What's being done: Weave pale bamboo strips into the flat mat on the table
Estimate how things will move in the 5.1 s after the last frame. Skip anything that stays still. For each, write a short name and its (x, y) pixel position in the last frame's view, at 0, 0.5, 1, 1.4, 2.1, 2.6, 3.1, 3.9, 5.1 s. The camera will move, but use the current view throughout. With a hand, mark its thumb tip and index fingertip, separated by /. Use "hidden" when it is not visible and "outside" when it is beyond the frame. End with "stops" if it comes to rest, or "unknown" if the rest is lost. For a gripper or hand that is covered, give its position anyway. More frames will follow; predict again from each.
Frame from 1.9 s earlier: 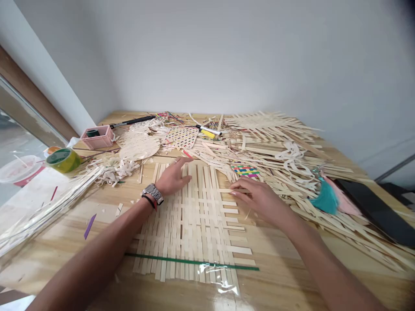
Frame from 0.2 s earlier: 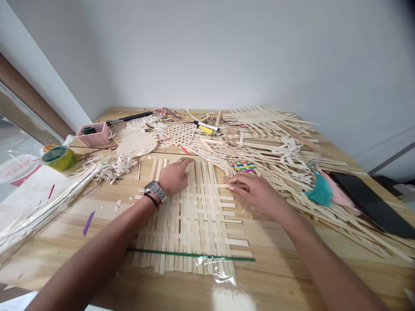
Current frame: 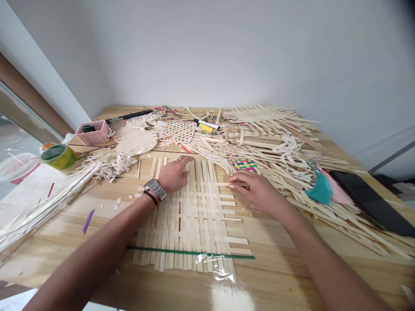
left hand: (185, 173)/(193, 161) (185, 172)/(197, 160) (187, 171)/(196, 161) (189, 172)/(197, 164) (189, 173)/(197, 166) (191, 167)/(196, 166) (181, 168)/(189, 159) (182, 172)/(192, 159) (181, 165)/(189, 161)

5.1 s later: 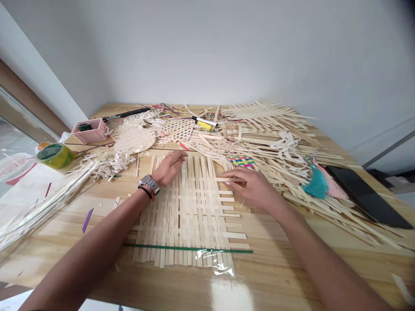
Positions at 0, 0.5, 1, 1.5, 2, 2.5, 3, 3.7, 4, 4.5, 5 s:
left hand: (180, 163)/(188, 159) (178, 168)/(187, 161) (182, 164)/(186, 157) (187, 163)/(185, 149) (188, 157)/(181, 162) (188, 163)/(181, 160) stops

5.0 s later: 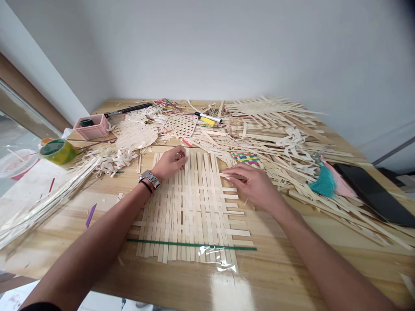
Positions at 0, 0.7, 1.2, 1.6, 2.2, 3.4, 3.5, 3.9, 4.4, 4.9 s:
left hand: (188, 158)/(184, 158) (189, 159)/(184, 158) (189, 159)/(184, 158) (192, 158)/(185, 158) (191, 152)/(184, 158) (187, 142)/(182, 159) (187, 141)/(182, 160) (185, 142)/(185, 160) (183, 144)/(180, 162) (185, 156)/(182, 163)

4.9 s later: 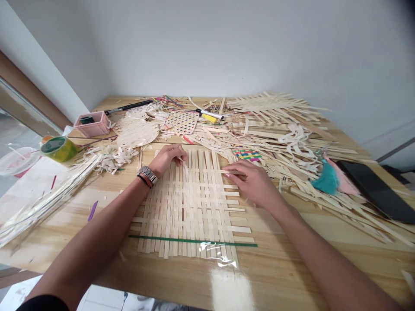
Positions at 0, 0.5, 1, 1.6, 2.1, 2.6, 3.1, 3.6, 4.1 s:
left hand: (185, 153)/(183, 160) (190, 150)/(187, 152) (191, 153)/(189, 153) (190, 155)/(186, 149) (188, 156)/(186, 146) (188, 157)/(185, 146) (186, 155)/(186, 146) (178, 153)/(185, 148) (176, 156)/(186, 149)

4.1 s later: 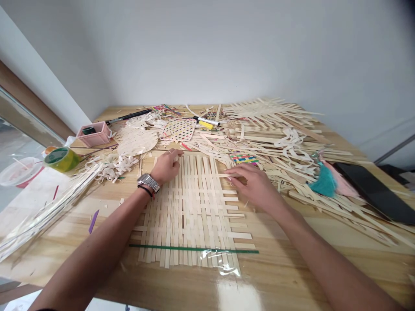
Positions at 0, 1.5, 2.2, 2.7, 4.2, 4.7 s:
left hand: (175, 163)/(185, 156) (177, 161)/(183, 154) (175, 161)/(182, 153) (178, 161)/(186, 154) (185, 169)/(187, 158) (186, 170)/(188, 165)

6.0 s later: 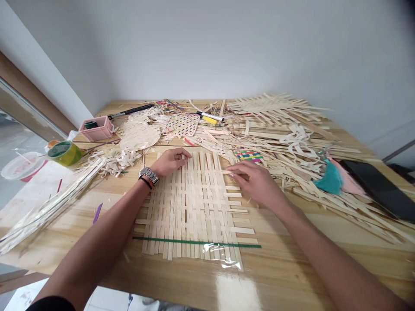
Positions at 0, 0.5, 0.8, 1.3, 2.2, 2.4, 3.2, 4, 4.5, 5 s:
left hand: (188, 161)/(191, 159) (188, 161)/(191, 159) (189, 161)/(191, 159) (189, 160)/(191, 159) (188, 158)/(190, 159) (189, 157)/(191, 157) (188, 158)/(190, 159) (186, 154)/(187, 149) (177, 155)/(181, 144) (177, 160)/(182, 148)

